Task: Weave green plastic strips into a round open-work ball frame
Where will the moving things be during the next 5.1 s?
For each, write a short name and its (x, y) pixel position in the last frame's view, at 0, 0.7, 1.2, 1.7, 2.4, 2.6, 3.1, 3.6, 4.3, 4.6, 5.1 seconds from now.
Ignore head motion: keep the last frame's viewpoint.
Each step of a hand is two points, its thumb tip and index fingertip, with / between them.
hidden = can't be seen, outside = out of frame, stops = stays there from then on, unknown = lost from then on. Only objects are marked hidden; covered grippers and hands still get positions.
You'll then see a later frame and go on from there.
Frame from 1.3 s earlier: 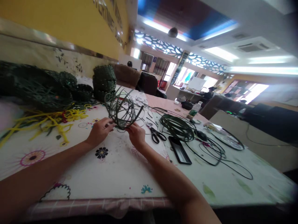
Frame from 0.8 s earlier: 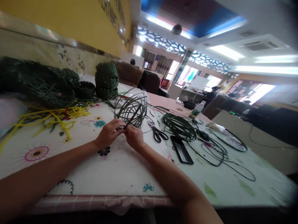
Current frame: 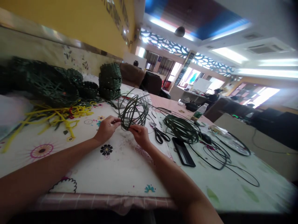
green open-work woven ball frame: (133, 113) (134, 115) (130, 114) (130, 113) (130, 115) (131, 114) (133, 113) (131, 114) (131, 112) (130, 110) (126, 110)
left hand: (121, 122)/(120, 121) (122, 126)/(123, 126) (124, 127)/(123, 128) (123, 129)/(123, 127) (126, 128)/(123, 127) (125, 129)/(124, 127) (121, 123)/(122, 120) (124, 127)/(123, 123) (128, 131)/(126, 130) (126, 129)/(122, 131) (121, 123)/(116, 127)
right hand: (129, 128)/(128, 129) (126, 131)/(127, 135) (126, 133)/(126, 136) (126, 132)/(126, 135) (125, 133)/(125, 136) (126, 132)/(125, 135) (129, 130)/(130, 134) (128, 131)/(129, 135) (127, 130)/(127, 132) (130, 128)/(129, 128) (127, 129)/(126, 129)

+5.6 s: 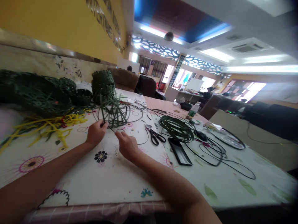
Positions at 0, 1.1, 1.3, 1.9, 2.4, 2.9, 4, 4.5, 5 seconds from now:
green open-work woven ball frame: (114, 114) (124, 118) (123, 117) (126, 116) (122, 117) (122, 116) (115, 113) (123, 117) (123, 118)
left hand: (109, 123)/(105, 128) (119, 132)/(115, 135) (118, 130)/(114, 134) (117, 128)/(117, 123) (122, 132)/(120, 132) (122, 134)/(119, 134) (110, 124)/(107, 128) (116, 130)/(112, 134) (119, 133)/(115, 136)
right hand: (120, 140)/(115, 136) (121, 134)/(122, 132) (121, 134)/(123, 134) (126, 130)/(126, 133) (122, 134)/(124, 136) (125, 132)/(122, 131) (120, 137)/(117, 136) (119, 133)/(118, 133) (121, 135)/(123, 133)

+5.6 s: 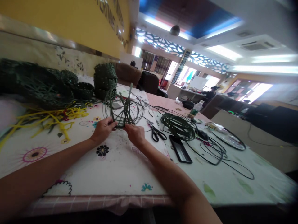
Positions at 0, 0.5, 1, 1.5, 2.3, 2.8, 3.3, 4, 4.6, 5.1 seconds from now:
left hand: (120, 122)/(115, 126) (123, 127)/(122, 126) (122, 127)/(118, 131) (119, 125)/(116, 127) (116, 124)/(114, 126) (117, 124)/(114, 128) (116, 123)/(112, 127) (117, 123)/(113, 128) (118, 122)/(116, 127) (117, 121)/(113, 127)
right hand: (124, 128)/(126, 130) (124, 128)/(126, 130) (125, 129)/(124, 130) (129, 125)/(129, 123) (128, 126)/(126, 123) (129, 126)/(127, 124) (124, 129)/(121, 126) (120, 129)/(118, 127) stops

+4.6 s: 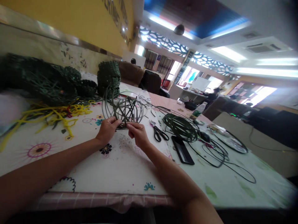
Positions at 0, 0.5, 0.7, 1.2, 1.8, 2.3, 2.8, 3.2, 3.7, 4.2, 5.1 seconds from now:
green open-work woven ball frame: (124, 111) (124, 111) (125, 111) (124, 110) (125, 111) (126, 112) (130, 112) (128, 111) (126, 111) (128, 109) (128, 115)
left hand: (121, 121)/(119, 125) (120, 119)/(116, 125) (121, 120)/(116, 127) (120, 119)/(116, 126) (120, 119)/(118, 124) (119, 118)/(113, 125) (124, 123)/(117, 128) (120, 118)/(115, 125) (119, 118)/(117, 124) (123, 123)/(122, 122) (117, 115)/(114, 106)
right hand: (126, 125)/(124, 125) (125, 126)/(123, 127) (124, 125)/(123, 128) (124, 125)/(123, 129) (123, 127)/(125, 134) (120, 131)/(118, 133) (126, 128)/(127, 124) (127, 127)/(128, 130) (129, 127)/(128, 130) (131, 124)/(133, 128) (144, 115)/(145, 116)

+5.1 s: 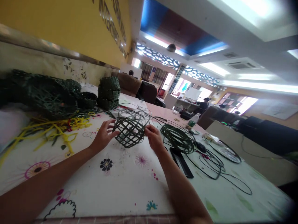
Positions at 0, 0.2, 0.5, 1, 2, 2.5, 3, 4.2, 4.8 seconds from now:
left hand: (119, 130)/(116, 121) (119, 131)/(116, 123) (117, 132)/(115, 126) (115, 131)/(114, 119) (129, 143)/(131, 133) (126, 139)/(126, 132) (127, 138)/(127, 132) (122, 129)/(121, 127) (129, 136)/(127, 135)
right hand: (145, 130)/(145, 131) (145, 130)/(145, 131) (143, 131)/(143, 130) (142, 130)/(141, 131) (137, 136)/(135, 138) (133, 139)/(133, 136) (136, 135)/(134, 133) (133, 140)/(131, 138) (130, 145)/(130, 143)

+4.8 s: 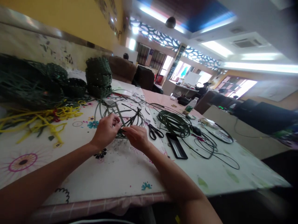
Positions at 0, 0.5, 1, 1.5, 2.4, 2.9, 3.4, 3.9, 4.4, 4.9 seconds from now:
green open-work woven ball frame: (121, 121) (121, 120) (122, 119) (123, 120) (125, 122) (124, 122) (122, 122) (124, 121) (126, 117) (128, 117)
left hand: (120, 122)/(119, 122) (126, 131)/(127, 130) (127, 126)/(125, 128) (130, 132)/(128, 133) (128, 130)/(127, 132) (128, 128)/(126, 131) (126, 129)/(124, 134) (125, 127)/(124, 130) (125, 129)/(127, 127) (105, 114)/(107, 109)
right hand: (123, 132)/(123, 130) (127, 132)/(130, 133) (131, 128)/(132, 127) (131, 125)/(128, 122) (127, 131)/(131, 122) (130, 127)/(133, 126) (130, 127)/(125, 124) (129, 129)/(132, 133) (130, 127)/(130, 129) (141, 121)/(141, 123)

